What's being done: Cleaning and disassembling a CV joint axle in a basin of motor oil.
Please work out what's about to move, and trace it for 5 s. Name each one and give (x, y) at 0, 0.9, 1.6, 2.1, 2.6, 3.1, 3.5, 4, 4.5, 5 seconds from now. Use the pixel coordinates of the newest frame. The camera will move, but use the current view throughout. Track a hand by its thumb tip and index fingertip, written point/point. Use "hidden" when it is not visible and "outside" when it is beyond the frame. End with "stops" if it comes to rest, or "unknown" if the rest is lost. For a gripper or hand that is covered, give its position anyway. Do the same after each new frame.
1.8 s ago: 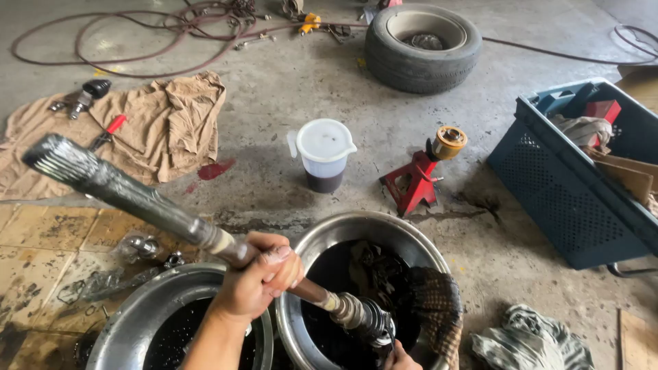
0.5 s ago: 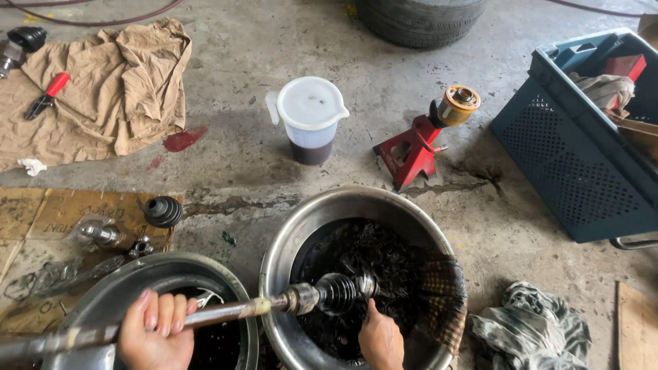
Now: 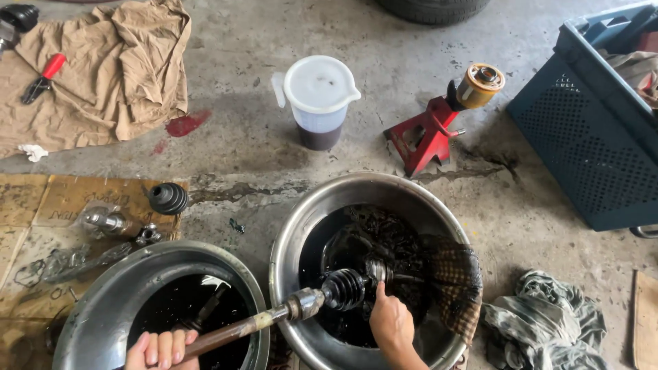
left hand: (144, 336)/(150, 363) (158, 336)/(170, 344) (271, 330)/(253, 325) (271, 325)/(253, 320) stops
right hand: (382, 307)/(381, 289) (379, 294)/(380, 299) (380, 294)/(381, 313) (379, 292)/(380, 309) (380, 294)/(379, 301) (379, 292)/(378, 291) stops

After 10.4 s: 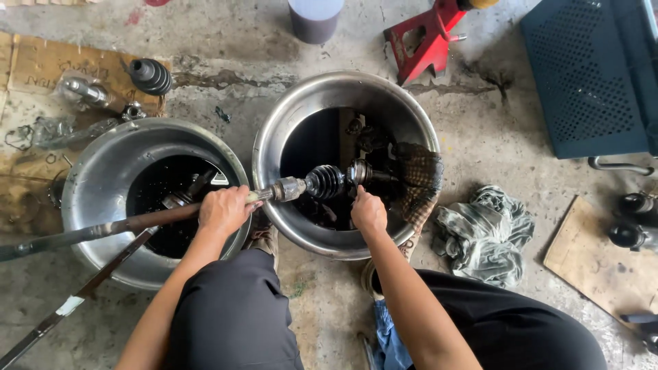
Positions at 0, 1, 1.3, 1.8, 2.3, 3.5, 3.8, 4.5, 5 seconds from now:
CV axle shaft with black rubber boot: (228, 203) (225, 199) (224, 197) (227, 197) (215, 203) (216, 195) stops
left hand: (256, 204)/(241, 197) (256, 205)/(241, 198) (256, 200)/(239, 193) (258, 201)/(240, 194) (296, 153)/(273, 45) (238, 217)/(233, 179) (234, 208)/(234, 183) (248, 194)/(232, 187) (248, 194)/(235, 188)
right hand: (358, 188)/(359, 198) (356, 186)/(358, 196) (357, 190)/(358, 191) (357, 188)/(359, 196) (359, 187)/(360, 195) (356, 186)/(357, 191) (356, 185)/(358, 197) (352, 191)/(352, 189) (353, 190)/(354, 184)

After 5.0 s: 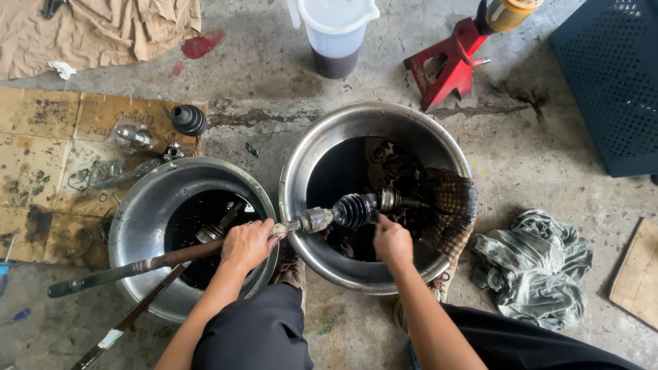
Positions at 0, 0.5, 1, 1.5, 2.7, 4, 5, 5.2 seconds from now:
left hand: (281, 235)/(268, 229) (281, 234)/(267, 229) (281, 234)/(268, 229) (281, 235)/(268, 230) (284, 232)/(272, 227) (321, 245)/(319, 206) (317, 238)/(316, 205) (316, 239)/(317, 203)
right hand: (383, 222)/(384, 217) (380, 225)/(381, 218) (381, 225)/(382, 216) (382, 227)/(382, 218) (390, 220)/(392, 213) (373, 221)/(374, 212) (387, 265)/(382, 264) (383, 254)/(382, 252)

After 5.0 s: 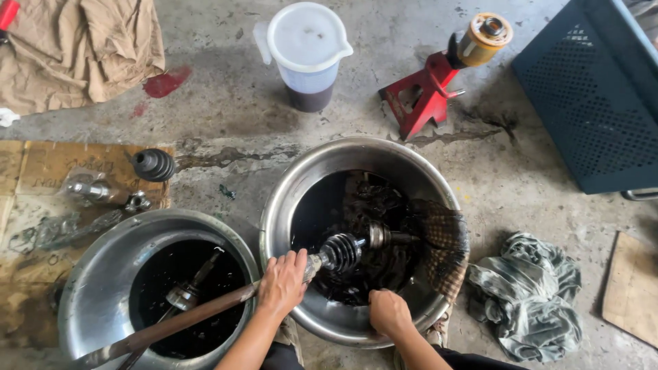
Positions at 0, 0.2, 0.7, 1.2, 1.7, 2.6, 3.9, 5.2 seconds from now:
CV axle shaft with black rubber boot: (239, 296) (225, 302) (228, 294) (228, 294) (228, 294) (237, 296) (237, 287) (236, 281)
small metal-handled brush: hidden hidden hidden hidden (245, 313) (362, 252) (361, 258) (368, 248)
left hand: (302, 286)/(300, 250) (302, 287)/(302, 249) (204, 335)/(189, 316) (217, 323)/(217, 315) (235, 332)/(239, 339) (339, 280)/(325, 233) (339, 268)/(332, 227) (340, 265)/(336, 225)
right hand: (378, 306)/(373, 304) (373, 294)/(372, 291) (379, 305)/(379, 300) (377, 309)/(377, 301) (366, 303)/(366, 296) (370, 270)/(370, 254) (362, 274)/(365, 261) (371, 264)/(372, 251)

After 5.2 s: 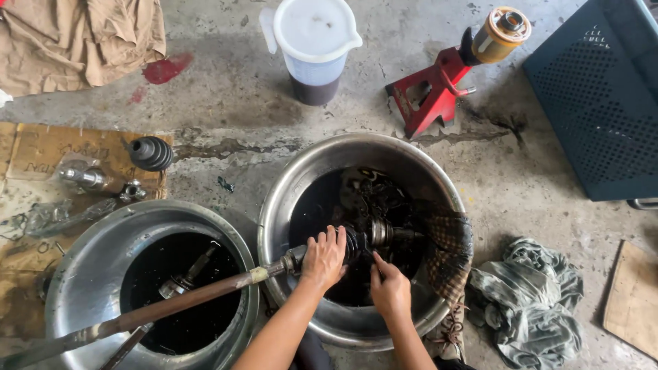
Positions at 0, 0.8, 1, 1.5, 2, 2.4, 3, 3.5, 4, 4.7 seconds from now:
CV axle shaft with black rubber boot: (232, 283) (228, 282) (231, 283) (229, 282) (229, 284) (227, 288) (229, 289) (221, 292) (214, 299) (222, 300)
small metal-handled brush: (371, 250) (362, 254) (368, 240) (366, 240) (358, 244) (362, 250) (364, 262) (353, 266) (348, 258) (353, 247)
left hand: (342, 267)/(338, 225) (338, 262)/(333, 223) (340, 266)/(331, 228) (342, 266)/(330, 229) (348, 270)/(329, 229) (344, 266)/(330, 231) (347, 271)/(330, 236) (343, 246)/(331, 230) (334, 251)/(331, 234) (342, 250)/(331, 237)
right hand: (375, 267)/(376, 253) (368, 268)/(368, 251) (370, 255)/(368, 244) (373, 251)/(371, 240) (373, 255)/(370, 246) (367, 265)/(367, 250) (377, 269)/(374, 259) (366, 284)/(360, 270) (361, 271)/(352, 262) (363, 255)/(358, 252)

